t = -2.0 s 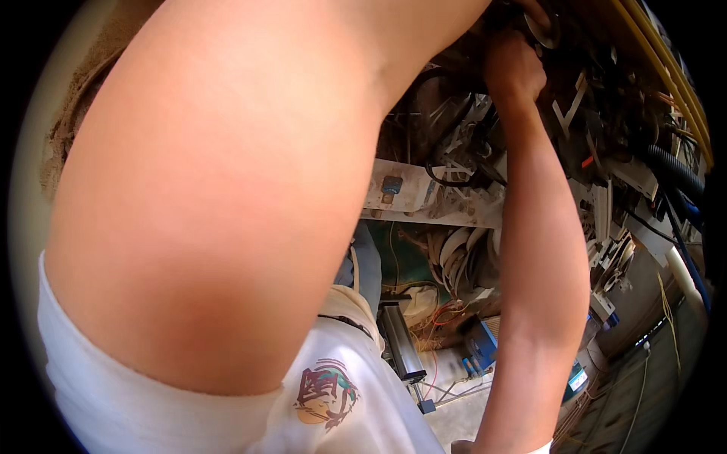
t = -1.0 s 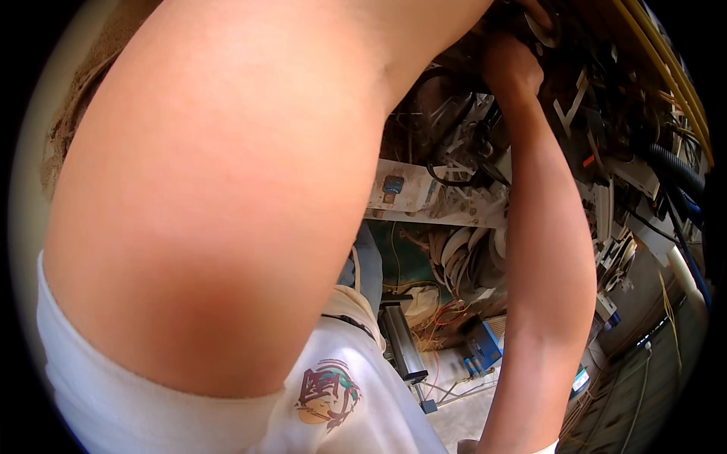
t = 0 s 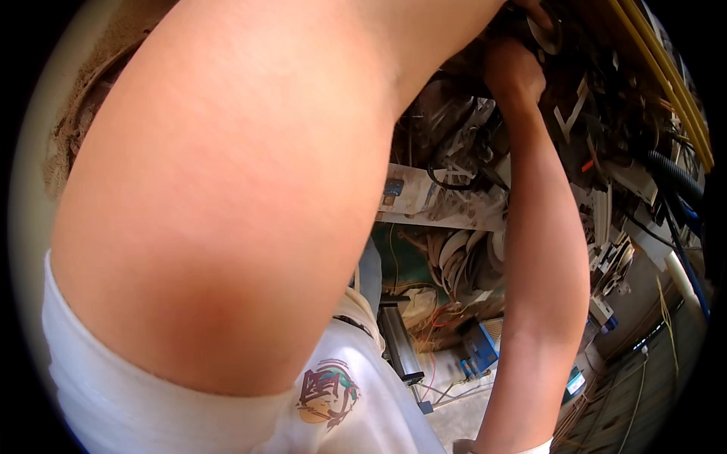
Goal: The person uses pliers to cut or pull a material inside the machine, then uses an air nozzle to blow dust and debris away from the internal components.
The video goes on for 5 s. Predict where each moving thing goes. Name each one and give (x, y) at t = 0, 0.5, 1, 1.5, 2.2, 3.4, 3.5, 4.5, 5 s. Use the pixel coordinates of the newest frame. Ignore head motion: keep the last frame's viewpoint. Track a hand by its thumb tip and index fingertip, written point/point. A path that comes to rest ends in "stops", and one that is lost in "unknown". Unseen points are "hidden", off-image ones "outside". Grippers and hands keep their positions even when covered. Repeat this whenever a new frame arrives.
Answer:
yellow utility knife: hidden hidden hidden hidden hidden (516, 199) (479, 263) (517, 333) (517, 333)
right hand: (500, 50)/(503, 54) (499, 51)/(505, 55) (507, 44)/(514, 50) (500, 47)/(505, 53) (503, 46)/(507, 50) (509, 206)/(498, 197) (472, 265)/(473, 255) (532, 303)/(535, 299) (600, 162)/(602, 155)

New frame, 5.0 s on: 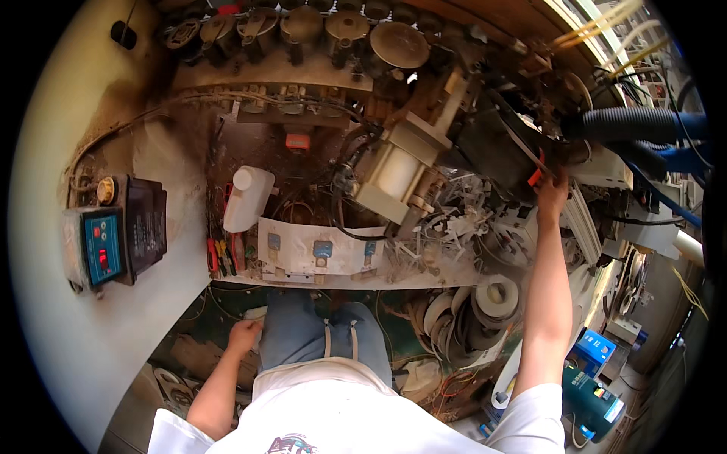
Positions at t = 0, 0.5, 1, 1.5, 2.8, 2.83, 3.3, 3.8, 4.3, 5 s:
yellow and green handled pliers: (226, 257) (226, 257) (226, 257) (226, 257) (469, 203) (491, 190) (534, 112) (336, 239) hidden hidden
left hand: (261, 326)/(259, 327) (248, 314)/(245, 315) (234, 274)/(231, 273) (225, 264)/(222, 262) (467, 245)/(461, 232) (488, 231)/(479, 221) (524, 105)/(512, 102) (356, 248)/(341, 212) (230, 240)/(215, 231) (224, 254)/(217, 256)
right hand: (551, 172)/(554, 164) (547, 172)/(549, 168) (550, 164)/(550, 166) (546, 170)/(548, 170) (508, 260)/(486, 203) (516, 244)/(494, 197) (554, 125)/(534, 130) (387, 284)/(384, 272) (368, 288)/(368, 278) (374, 292)/(373, 283)

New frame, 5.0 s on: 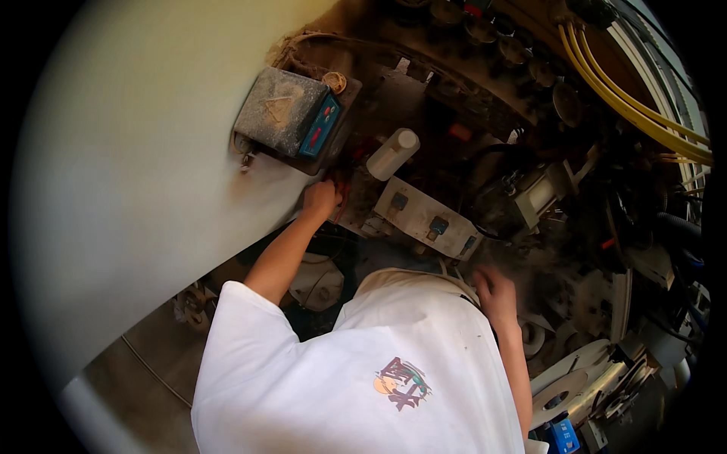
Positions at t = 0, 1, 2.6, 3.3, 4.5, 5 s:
orange-handled long-nose pliers: (340, 184) (638, 196) (648, 176) (638, 182) (610, 217) (402, 224)
left hand: (339, 192)/(330, 191) (615, 198)/(610, 193) (607, 186)/(603, 183) (634, 189)/(620, 200) (575, 253)/(577, 240) (390, 252)/(395, 244)
right hand: (478, 275)/(478, 268) (640, 210)/(627, 205) (663, 187)/(634, 179) (629, 205)/(624, 187) (563, 271)/(578, 233) (491, 271)/(483, 260)

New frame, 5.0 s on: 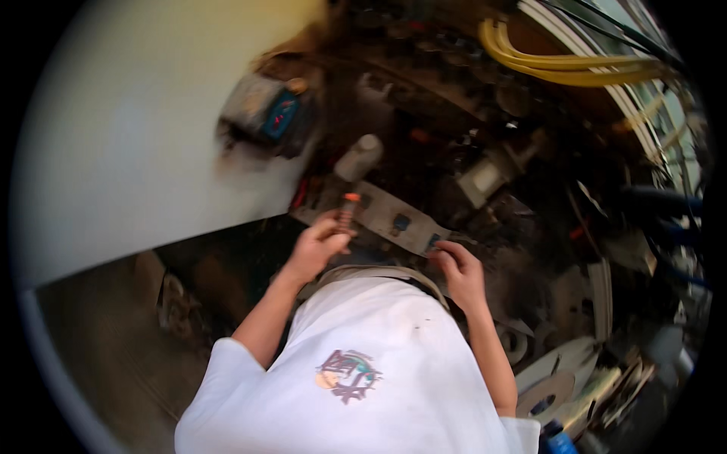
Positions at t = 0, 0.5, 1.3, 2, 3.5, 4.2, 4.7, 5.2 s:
orange-handled long-nose pliers: (350, 207) (303, 194) hidden hidden hidden hidden hidden hidden
orange and grey handled pliers: hidden hidden hidden (312, 189) (586, 151) (580, 155) (576, 153) (582, 149)
left hand: (344, 236)/(350, 230) (310, 203)/(304, 204) (316, 208)/(311, 202) (319, 206)/(318, 205) (571, 182)/(567, 193) (575, 195)/(569, 177) (566, 199)/(561, 184) (568, 205)/(565, 188)
right hand: (442, 253)/(436, 244) (470, 238)/(463, 232) (527, 217)/(518, 215) (587, 118)/(575, 118) (604, 156)/(596, 161) (584, 170)/(572, 149) (573, 172)/(566, 150) (585, 159)/(578, 140)

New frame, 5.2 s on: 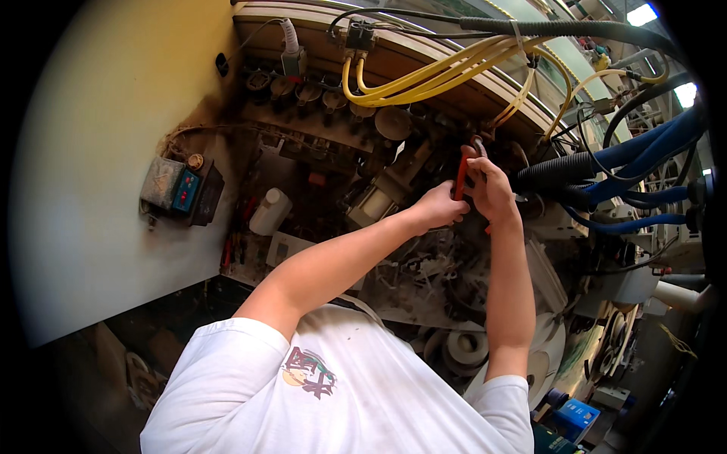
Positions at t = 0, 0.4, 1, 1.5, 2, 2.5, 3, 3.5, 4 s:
orange and grey handled pliers: (471, 153) (465, 157) (463, 194) (302, 255) (242, 229) hidden hidden hidden hidden
left hand: (467, 209)/(463, 193) (453, 207)/(449, 198) (454, 221)/(456, 210) (310, 264)/(315, 249) (245, 243)/(234, 230) (240, 255)/(232, 245) (317, 347)/(305, 344) (472, 234)/(458, 228) (455, 119)/(459, 103)
right hand: (474, 162)/(466, 146) (462, 169)/(457, 161) (465, 216)/(451, 217) (349, 295)/(349, 297) (364, 366)/(361, 367) (335, 407)/(331, 406) (355, 436)/(350, 433) (336, 426)/(332, 424) (366, 421)/(363, 420)

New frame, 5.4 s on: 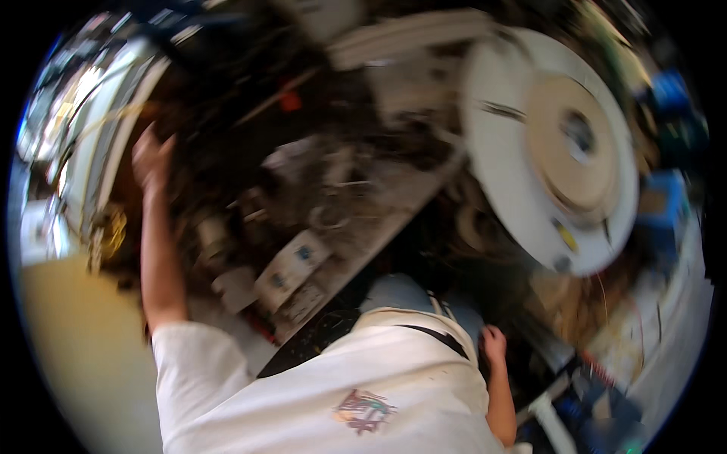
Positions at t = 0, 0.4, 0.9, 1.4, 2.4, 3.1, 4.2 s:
left hand: (171, 135)/(152, 124) (497, 247)/(497, 233) (628, 293)/(634, 276) (662, 215)/(658, 221) (648, 134)/(643, 132) (642, 255)/(645, 251) (547, 314)/(541, 315)
right hand: (483, 329)/(482, 328) (509, 327)/(506, 327) (598, 288)/(592, 286) (681, 227)/(680, 217) (665, 160)/(662, 161) (632, 119)/(629, 119) (522, 300)/(517, 297)

